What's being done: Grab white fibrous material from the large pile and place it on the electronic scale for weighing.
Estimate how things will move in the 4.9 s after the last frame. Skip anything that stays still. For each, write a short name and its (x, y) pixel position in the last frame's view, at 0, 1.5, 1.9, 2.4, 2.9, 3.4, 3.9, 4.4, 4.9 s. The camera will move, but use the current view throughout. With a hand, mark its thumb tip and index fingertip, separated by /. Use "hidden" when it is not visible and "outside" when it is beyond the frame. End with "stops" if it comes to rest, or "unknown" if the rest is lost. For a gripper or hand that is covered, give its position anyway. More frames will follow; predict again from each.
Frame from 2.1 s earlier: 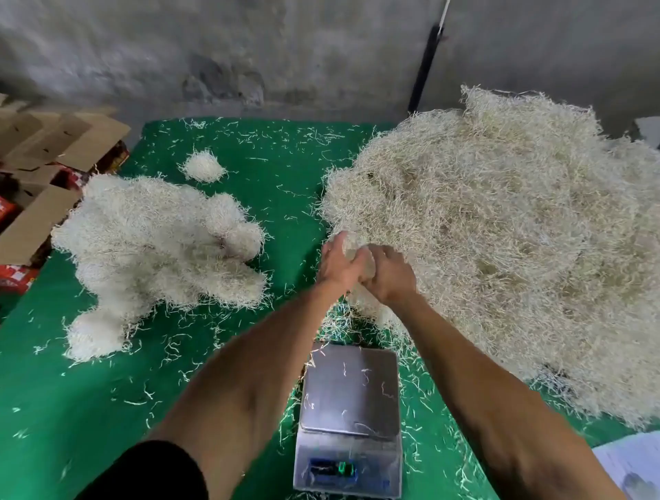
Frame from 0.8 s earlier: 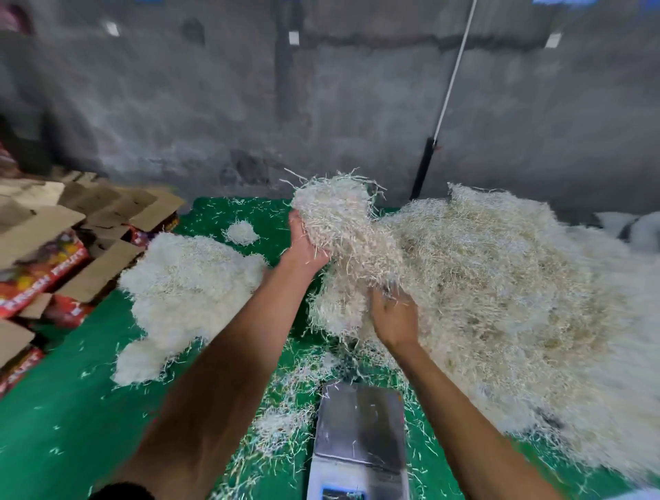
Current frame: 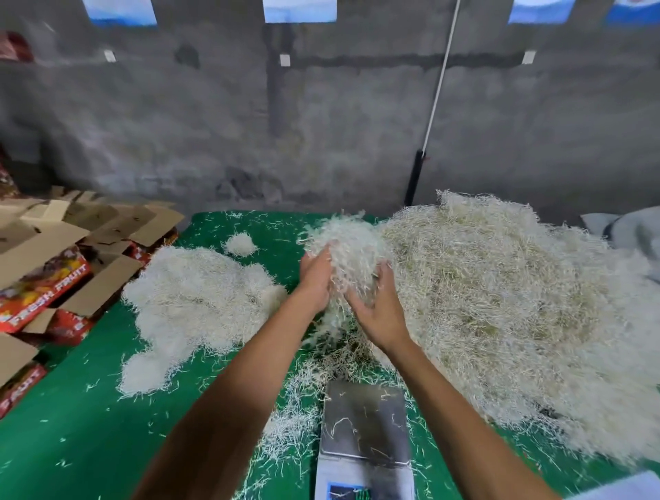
clump of white fibrous strands: (351, 258) (343, 296) (354, 361) (351, 408) (349, 416) (349, 416) (342, 412) (342, 401) (353, 399)
left hand: (333, 254)/(318, 254) (319, 304)/(312, 326) (322, 368)/(327, 367) (313, 404)/(300, 389) (300, 409)/(291, 411) (292, 413)/(284, 423) (335, 421)/(301, 400) (245, 391)/(252, 391) (247, 410)/(246, 412)
right hand: (348, 289)/(362, 278) (396, 291)/(394, 309) (366, 355)/(387, 338) (403, 402)/(409, 408) (405, 420)/(409, 421) (406, 414)/(407, 416) (331, 431)/(331, 387) (344, 411)/(343, 390) (353, 406)/(357, 385)

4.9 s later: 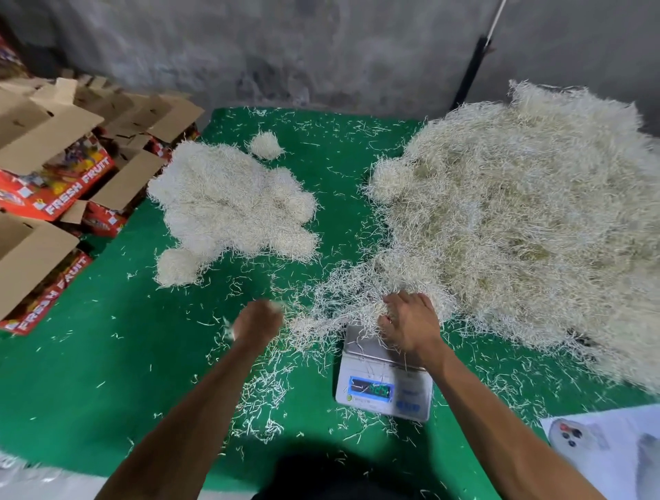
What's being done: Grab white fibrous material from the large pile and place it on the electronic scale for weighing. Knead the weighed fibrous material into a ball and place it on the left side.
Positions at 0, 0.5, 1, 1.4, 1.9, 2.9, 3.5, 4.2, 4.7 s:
clump of white fibrous strands: (379, 309) (377, 317) (382, 315) (382, 315) (378, 313) (349, 258) (333, 274) (216, 274) (216, 274)
left hand: (275, 309)/(274, 311) (319, 310)/(311, 287) (346, 315)/(341, 298) (349, 312)/(344, 295) (365, 293)/(367, 296) (337, 243)/(355, 243) (310, 252)/(354, 272) (316, 301)/(288, 278) (362, 238)/(342, 238)
right hand: (379, 315)/(384, 297) (371, 289)/(378, 293) (402, 287)/(407, 291) (410, 288)/(418, 283) (380, 305)/(389, 306) (348, 257)/(342, 242) (329, 283)/(329, 262) (320, 274)/(329, 259) (389, 270)/(409, 254)

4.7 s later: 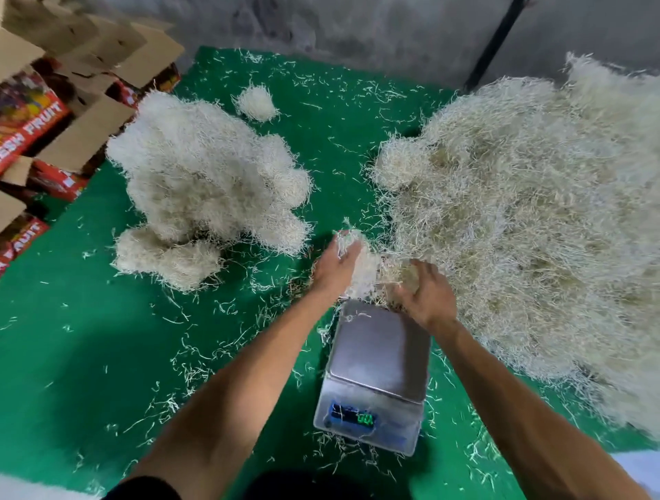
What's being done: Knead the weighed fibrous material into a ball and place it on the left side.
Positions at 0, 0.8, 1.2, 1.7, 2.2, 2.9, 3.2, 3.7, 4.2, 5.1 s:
clump of white fibrous strands: (360, 266) (356, 204) (377, 179) (441, 199) (401, 258) (381, 368) (381, 368) (384, 356) stops
left hand: (362, 244)/(338, 236) (341, 180)/(348, 199) (366, 145)/(344, 163) (456, 145)/(413, 147) (350, 204)/(369, 230) (343, 346)/(322, 345) (354, 362)/(331, 339) (345, 368)/(329, 344) (303, 376)/(308, 398) (315, 377)/(323, 393)
right hand: (389, 282)/(414, 262) (405, 248)/(407, 247) (421, 240)/(423, 253) (410, 220)/(436, 179) (448, 242)/(419, 242) (445, 351)/(451, 339) (438, 353)/(442, 342) (442, 365)/(447, 350) (353, 423)/(334, 420) (395, 427)/(372, 428)

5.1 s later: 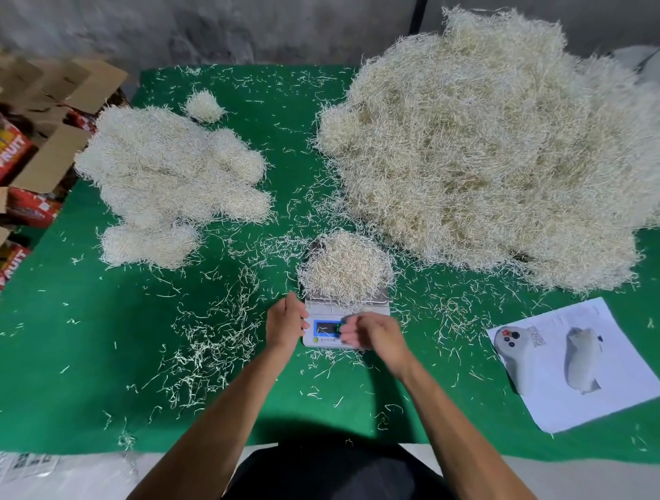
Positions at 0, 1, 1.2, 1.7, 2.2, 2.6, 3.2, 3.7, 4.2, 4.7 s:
clump of white fibrous strands: (346, 268) (346, 268) (336, 266) (355, 261) (355, 264) (353, 265) (353, 265) (353, 265) (344, 257) (325, 257)
left hand: (294, 300)/(304, 314) (294, 300)/(279, 279) (317, 294)/(308, 261) (253, 256)/(247, 255) (236, 250)/(233, 254) (265, 233)/(267, 230) (304, 259)/(304, 253) (302, 271)/(302, 265) (306, 259)/(297, 249) (308, 256)/(291, 251)
right hand: (366, 321)/(347, 326) (408, 282)/(406, 273) (354, 260)/(356, 247) (334, 279)/(332, 274) (287, 256)/(293, 278) (344, 186)/(343, 191) (386, 237)/(399, 233) (383, 243)/(393, 239) (328, 279)/(360, 238) (335, 272)/(346, 227)

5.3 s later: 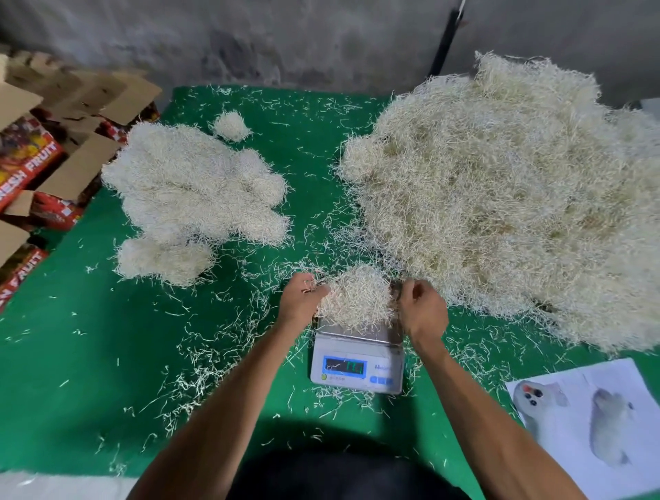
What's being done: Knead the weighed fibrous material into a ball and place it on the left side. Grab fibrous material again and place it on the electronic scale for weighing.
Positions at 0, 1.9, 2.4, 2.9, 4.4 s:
clump of white fibrous strands: (359, 297) hidden (280, 224) (255, 222) (250, 258)

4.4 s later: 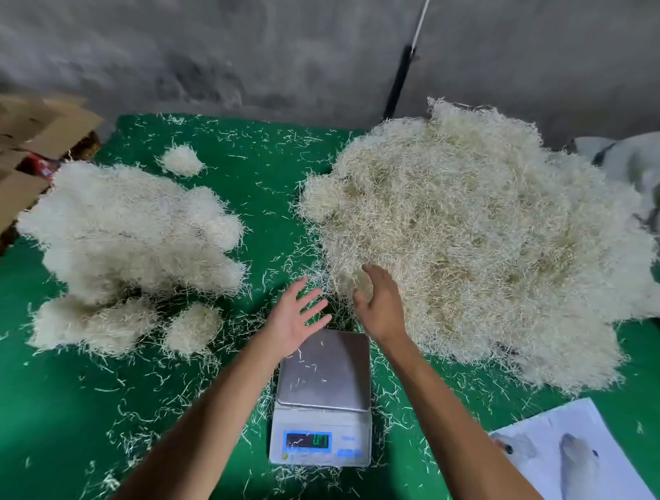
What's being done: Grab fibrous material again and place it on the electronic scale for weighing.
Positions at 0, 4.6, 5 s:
clump of white fibrous strands: hidden (221, 291) (258, 324)
left hand: (307, 283)/(311, 280) (157, 278)/(184, 286) (260, 300)/(251, 297)
right hand: (357, 282)/(364, 269) (282, 347)/(289, 368) (296, 295)/(289, 336)

